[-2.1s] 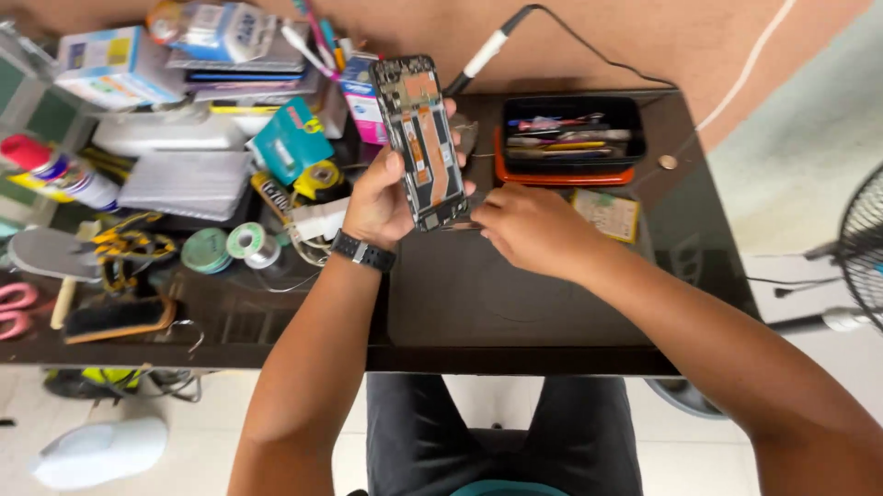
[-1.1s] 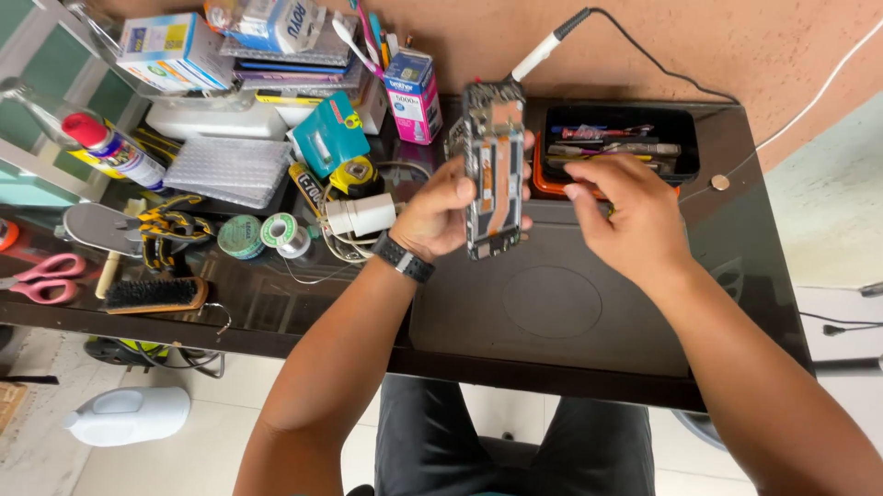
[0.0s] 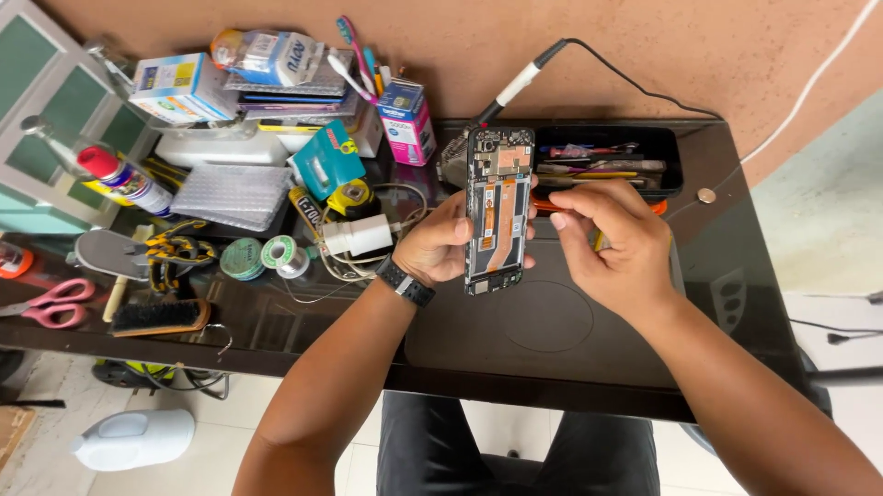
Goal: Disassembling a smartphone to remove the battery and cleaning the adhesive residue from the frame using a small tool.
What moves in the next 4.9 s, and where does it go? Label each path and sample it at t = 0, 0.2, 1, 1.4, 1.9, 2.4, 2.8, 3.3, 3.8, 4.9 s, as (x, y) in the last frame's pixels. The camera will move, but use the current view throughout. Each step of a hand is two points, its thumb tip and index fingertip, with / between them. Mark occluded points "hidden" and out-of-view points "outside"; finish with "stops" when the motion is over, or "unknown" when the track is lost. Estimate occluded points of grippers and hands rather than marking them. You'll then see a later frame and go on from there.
smartphone frame with circuit board: (498, 209) (522, 227) (531, 234) (530, 243) (530, 210) (526, 214) (528, 215) (526, 213) (530, 223) (456, 155)
left hand: (471, 231)/(524, 193) (502, 256)/(545, 204) (531, 265)/(559, 207) (529, 265)/(555, 215) (538, 261)/(531, 168) (546, 251)/(534, 168) (545, 246)/(522, 173) (549, 243)/(522, 175) (545, 242)/(539, 194) (479, 186)/(450, 118)
right hand: (561, 210)/(551, 200) (553, 214)/(557, 201) (548, 219)/(546, 211) (544, 222)/(550, 210) (555, 220)/(549, 210) (537, 237)/(531, 236) (536, 244)/(529, 240) (543, 235)/(536, 232) (535, 244)/(532, 237) (531, 231)/(528, 224)

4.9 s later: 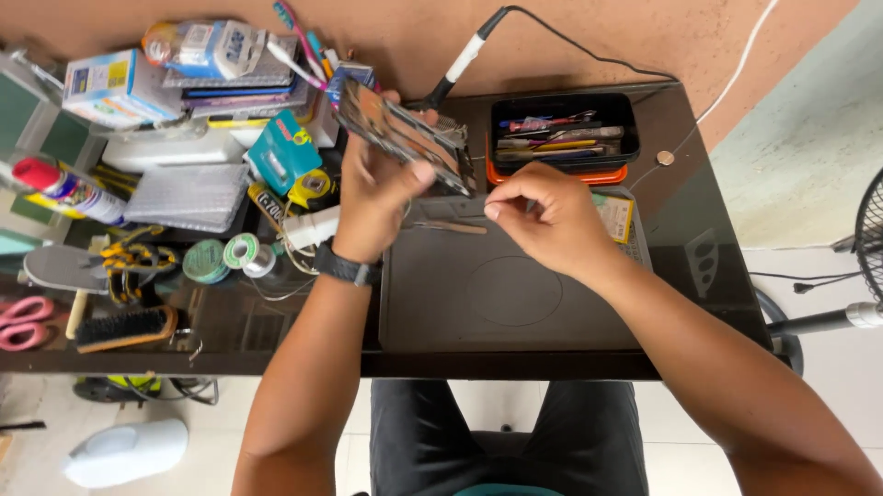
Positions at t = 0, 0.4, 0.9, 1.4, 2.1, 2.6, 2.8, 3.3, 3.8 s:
smartphone frame with circuit board: (406, 135) (397, 148) (423, 147) (489, 205) (493, 206) (494, 204) (496, 204) (496, 203) (497, 211)
metal tweezers: (450, 226) (437, 229) (530, 150) (528, 168) hidden hidden hidden hidden hidden
left hand: (431, 165)/(397, 98) (360, 150)/(428, 118) (390, 127)/(453, 140) (467, 176)/(520, 198) (473, 179)/(519, 198) (476, 178)/(519, 197) (482, 176)/(522, 194) (482, 176)/(522, 195) (484, 182)/(525, 204)
right hand: (493, 208)/(489, 201) (443, 240)/(442, 225) (545, 159)/(548, 151) (551, 172)/(528, 165) (553, 171)/(514, 161) (554, 173)/(516, 164) (555, 171)/(516, 161) (551, 173)/(516, 167) (541, 176)/(512, 169)

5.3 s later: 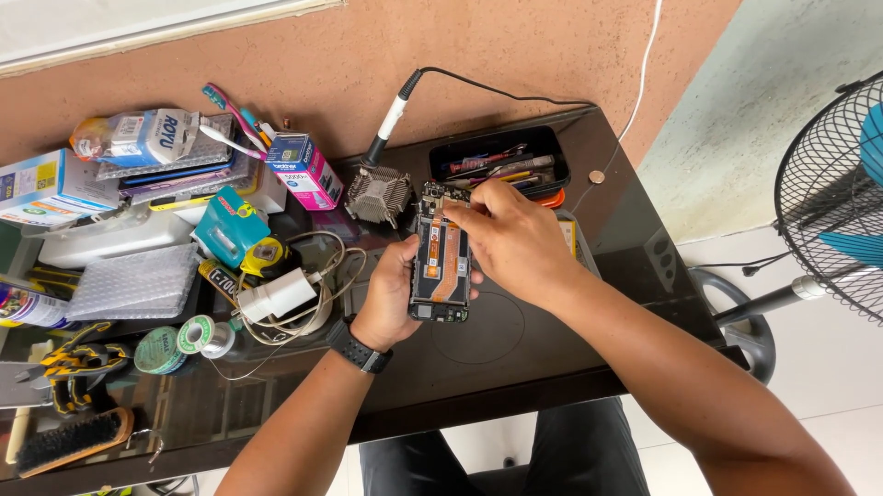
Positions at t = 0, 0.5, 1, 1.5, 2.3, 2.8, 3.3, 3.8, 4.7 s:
smartphone frame with circuit board: (443, 252) (439, 253) (441, 253) (440, 246) (392, 212) (395, 210) (394, 207) (396, 199) (408, 171)
copper-backed display panel: hidden hidden hidden hidden hidden hidden hidden (367, 235) (380, 223)
metal tweezers: (453, 214) (455, 217) (459, 221) (478, 226) (459, 236) hidden hidden hidden hidden
left hand: (424, 230)/(461, 243) (420, 231)/(463, 244) (422, 231)/(465, 244) (419, 228)/(460, 236) (362, 205)/(408, 192) (338, 213)/(409, 186) (338, 212)/(404, 191) (339, 212)/(403, 192) (351, 202)/(414, 201)
right hand: (476, 221)/(453, 216) (479, 216)/(451, 209) (472, 219)/(447, 210) (462, 238)/(443, 216) (430, 253)/(430, 211) (410, 272)/(431, 191) (414, 268)/(437, 192) (417, 261)/(445, 183) (426, 244)/(462, 160)

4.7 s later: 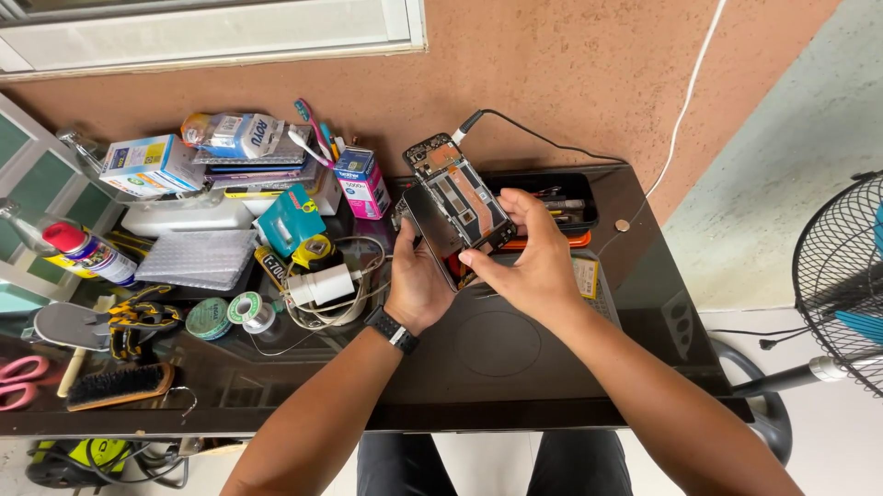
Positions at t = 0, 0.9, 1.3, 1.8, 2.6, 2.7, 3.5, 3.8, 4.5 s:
smartphone frame with circuit board: (459, 193) (551, 130) (550, 135) (570, 131) (544, 146) (540, 149) (403, 323) (406, 354) (417, 370)
copper-backed display panel: (428, 234) (458, 248) (467, 244) (501, 195) (511, 189) (509, 190) (505, 209) stops
left hand: (405, 213)/(460, 220) (430, 218)/(479, 236) (477, 249)/(480, 234) (505, 204)/(490, 196) (506, 195)/(489, 185) (511, 195)/(489, 179) (371, 305)/(367, 294) (373, 333)/(399, 313) (387, 347)/(418, 326)
right hand: (464, 258)/(507, 190) (569, 194)/(593, 160) (566, 198)/(592, 165) (579, 191)/(606, 161) (550, 203)/(583, 163) (545, 205)/(580, 165) (460, 334)/(449, 338) (502, 297)/(494, 296) (548, 221)/(547, 217)

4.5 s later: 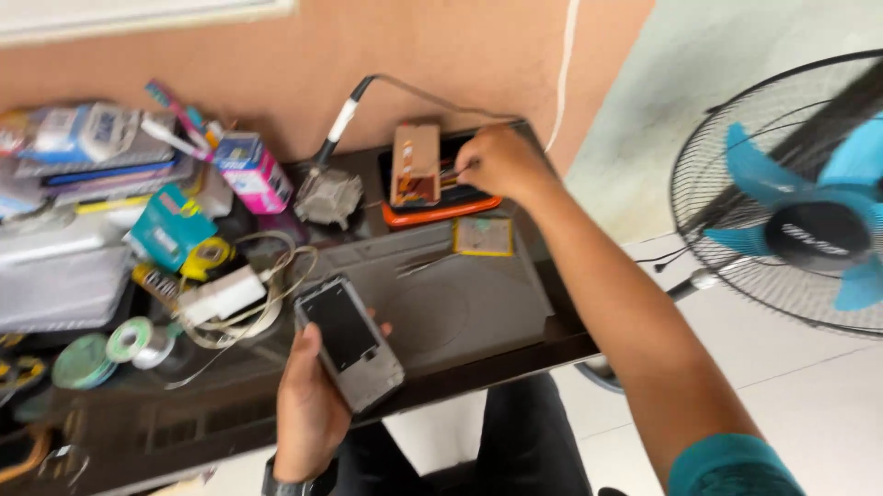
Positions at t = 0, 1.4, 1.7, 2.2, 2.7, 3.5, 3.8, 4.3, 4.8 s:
smartphone frame with circuit board: (349, 344) (342, 347) (342, 351) (346, 360) (352, 361) (359, 368) stops
small yellow brush: (455, 172) (506, 151) (416, 293) (358, 355) (358, 356) (380, 301) (369, 316) (345, 325) (306, 320)
left hand: (312, 327)/(343, 301) (287, 337)/(339, 302) (331, 329)/(353, 314) (344, 333)/(364, 327) (344, 342)/(372, 319) (354, 357)/(379, 327) (354, 355)/(380, 326) (354, 352)/(377, 322) (357, 344)/(373, 335)
right hand: (458, 176)/(456, 173) (537, 169)/(540, 154) (476, 267)/(455, 266) (429, 313)/(421, 314) (415, 321)/(417, 321) (432, 277)/(430, 271) (422, 286)/(420, 284) (398, 292)/(402, 292) (373, 278)/(369, 280)

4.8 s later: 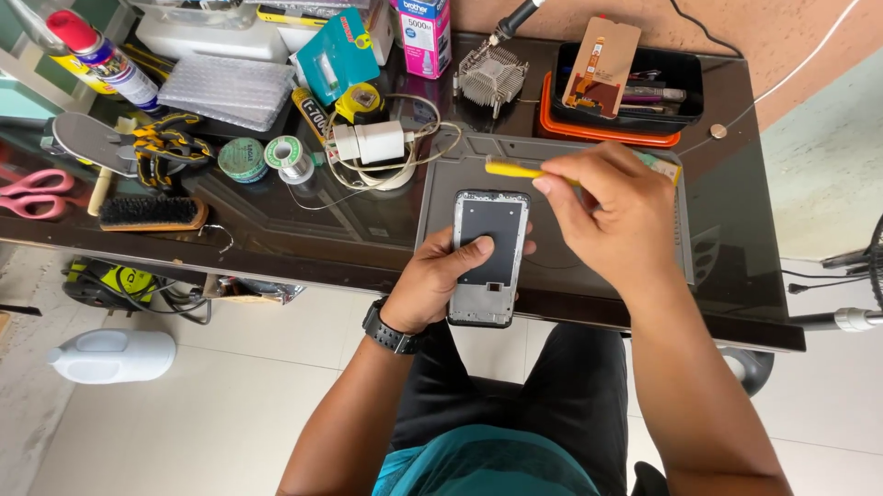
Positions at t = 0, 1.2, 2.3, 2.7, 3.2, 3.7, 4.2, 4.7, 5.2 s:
metal tweezers: (567, 183) (567, 183) (596, 194) (565, 212) (553, 217) (552, 218) (552, 219) (542, 220) (544, 218)
small yellow brush: (530, 172) (575, 153) (556, 183) stops
left hand: (499, 232)/(514, 231) (492, 240)/(517, 223) (453, 207)/(501, 184) (460, 211)/(507, 189) (460, 207)/(508, 184) (460, 206)/(506, 185) (459, 212)/(508, 189) stops
right hand: (544, 170)/(541, 171) (596, 156)/(582, 152) (579, 205)/(575, 166) (534, 215)/(539, 193) (518, 214)/(521, 202) (522, 208)/(523, 198) (522, 213)/(521, 202) (515, 212)/(513, 202) (515, 210)/(513, 199)

